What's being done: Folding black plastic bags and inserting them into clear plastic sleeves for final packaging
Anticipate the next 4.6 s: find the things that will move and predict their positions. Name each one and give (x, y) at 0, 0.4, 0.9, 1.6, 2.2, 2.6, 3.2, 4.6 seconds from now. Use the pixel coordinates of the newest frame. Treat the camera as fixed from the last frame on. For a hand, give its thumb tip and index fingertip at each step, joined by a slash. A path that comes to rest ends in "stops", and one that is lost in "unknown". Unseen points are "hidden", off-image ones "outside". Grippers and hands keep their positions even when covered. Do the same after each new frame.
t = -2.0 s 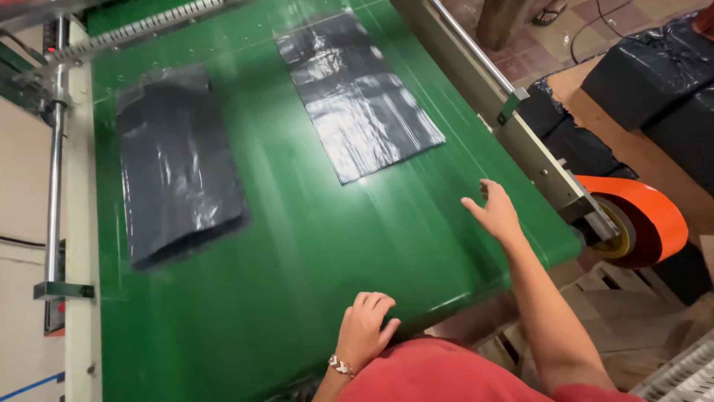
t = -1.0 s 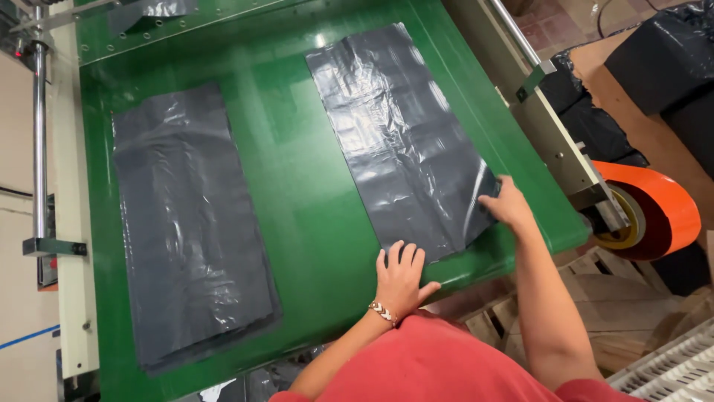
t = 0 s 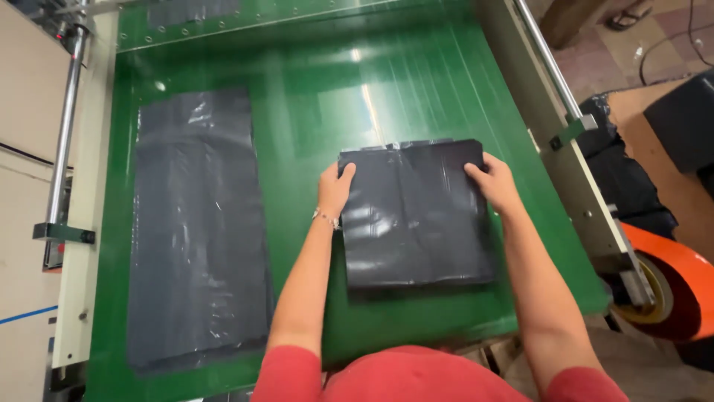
stack of black plastic bags: (415, 214) (416, 211) (420, 214) (420, 245) (419, 243) (429, 261) (434, 256) (441, 261)
stack of black plastic bags: (199, 229) (199, 229) (199, 229) (199, 229) (199, 229) (199, 229) (199, 229) (243, 260)
left hand: (351, 166)/(351, 171) (357, 171)/(345, 167) (394, 198)/(400, 196) (388, 230)/(377, 205) (377, 281)/(371, 272) (393, 245)/(409, 273) (363, 281)/(343, 255) (154, 355)/(151, 343)
right hand: (464, 167)/(466, 164) (446, 154)/(462, 126) (439, 161)/(439, 148) (433, 260)/(431, 234) (408, 276)/(409, 243) (440, 310)/(436, 309) (399, 299)/(399, 294) (310, 312)/(307, 306)

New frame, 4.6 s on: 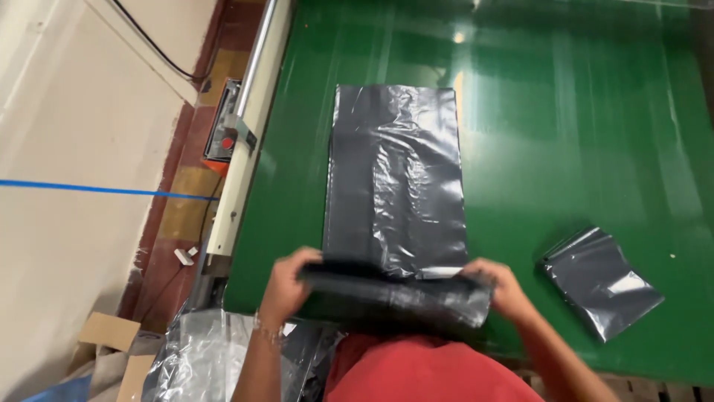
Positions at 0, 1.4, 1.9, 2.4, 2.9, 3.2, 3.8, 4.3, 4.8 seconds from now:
stack of black plastic bags: (396, 212) (400, 171) (390, 198) (384, 201) (384, 205) (404, 242) (419, 246) (442, 253) (428, 261)
left hand: (323, 274)/(323, 262) (326, 121)/(366, 137) (335, 161)/(326, 155) (401, 207)/(403, 181) (336, 227)/(336, 207) (391, 297)/(382, 292) (377, 226)/(369, 232) (494, 247)/(489, 233) (579, 282)/(581, 263)
right hand: (466, 286)/(462, 279) (441, 138)/(447, 133) (442, 216)/(433, 216) (364, 204)/(378, 168) (410, 208)/(431, 173) (379, 298)/(376, 280) (442, 253)/(435, 255) (616, 293)/(658, 273) (597, 291)/(609, 248)

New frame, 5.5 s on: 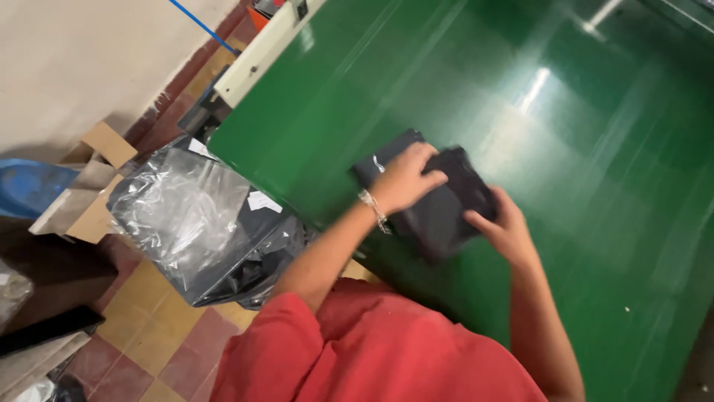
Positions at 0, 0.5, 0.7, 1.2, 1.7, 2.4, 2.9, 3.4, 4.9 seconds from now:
stack of black plastic bags: (446, 204) (421, 187) (434, 193) (414, 205) (419, 212) (465, 277) (477, 287) (445, 261) (427, 249)
clear plastic sleeve: hidden hidden hidden (168, 212) (172, 217) (384, 143) (441, 170) (449, 164) (444, 182)
left hand: (443, 177)/(437, 156) (428, 165)/(398, 136) (438, 170)/(425, 144) (209, 237)/(207, 229) (197, 235)/(200, 232) (436, 195)/(430, 191) (453, 217)/(456, 204) (480, 214)/(472, 200) (489, 235)/(489, 236)
right hand: (462, 216)/(475, 190) (441, 196)/(447, 166) (438, 191)/(447, 150) (421, 196)/(422, 184) (428, 201)/(428, 190) (476, 273)/(486, 252) (496, 291)/(506, 276) (465, 266)/(478, 261) (447, 247)/(463, 237)

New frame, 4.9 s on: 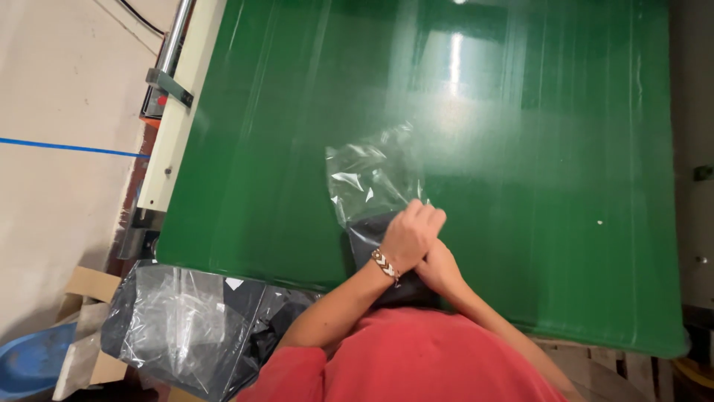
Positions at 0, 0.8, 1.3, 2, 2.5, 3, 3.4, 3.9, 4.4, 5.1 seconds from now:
stack of black plastic bags: (390, 257) (400, 237) (418, 250) (328, 214) stops
clear plastic sleeve: (377, 190) (379, 186) (421, 223) (373, 208) (353, 217) (347, 219) (344, 219) (337, 220) (337, 220) (343, 214)
white paper label: hidden hidden hidden hidden hidden hidden hidden (204, 303) (363, 285) (408, 261)
left hand: (435, 221)/(435, 222) (363, 244)/(364, 248) (354, 260)/(355, 277) (268, 300)/(273, 302) (246, 268)/(232, 268) (238, 269)/(228, 261) (228, 269)/(231, 263) (195, 298)/(190, 289) (358, 278)/(352, 279) (378, 250)/(368, 235)
right hand: (408, 247)/(419, 230) (435, 211)/(438, 206) (480, 216)/(485, 215) (436, 198)/(432, 196) (417, 216)/(418, 209) (409, 218)/(413, 213) (422, 213)/(416, 215) (443, 221)/(443, 214) (377, 279)/(375, 280) (415, 264)/(414, 251)

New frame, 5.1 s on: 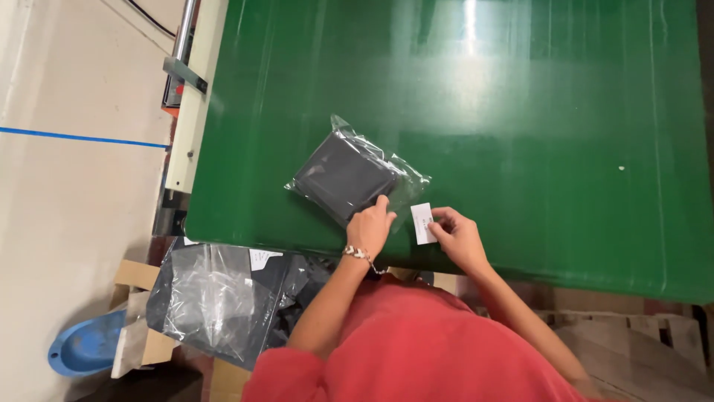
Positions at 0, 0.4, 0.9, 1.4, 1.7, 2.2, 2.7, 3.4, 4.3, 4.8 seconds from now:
stack of black plastic bags: (345, 179) (345, 179) (334, 178) (345, 181) (403, 218) outside outside outside hidden hidden
clear plastic sleeve: (357, 182) (346, 185) (338, 180) (357, 185) (417, 229) outside outside outside hidden hidden
white paper label: (423, 223) (385, 214) (321, 179) (316, 166) (384, 239) outside outside outside hidden hidden
left hand: (394, 217)/(384, 203) (394, 223)/(384, 224) (384, 222)/(378, 222) (407, 187)/(407, 177) (438, 209)/(433, 207) outside outside outside outside (356, 318)/(361, 302)
right hand: (430, 227)/(429, 215) (392, 221)/(390, 208) (358, 182)/(354, 168) (384, 224)/(409, 214) (396, 243)/(442, 217) outside outside outside unknown

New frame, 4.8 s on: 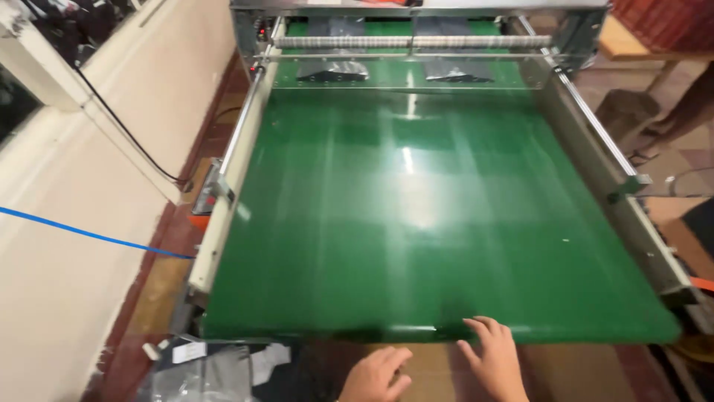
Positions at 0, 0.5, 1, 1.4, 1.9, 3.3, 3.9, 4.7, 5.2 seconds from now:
left hand: (406, 380)/(408, 361) (327, 358)/(328, 338) (314, 309)/(311, 298) (312, 338)/(311, 334) (260, 367)/(245, 361) (265, 372)/(250, 351) (267, 368)/(262, 358) (286, 378)/(290, 380) (282, 400)/(287, 399)
right hand: (464, 343)/(469, 321) (421, 331)/(427, 302) (423, 329)/(430, 302) (429, 327)/(434, 300) (412, 319)/(416, 301) (266, 364)/(272, 350) (278, 367)/(271, 358) (274, 364)/(273, 359) (275, 378)/(265, 357)

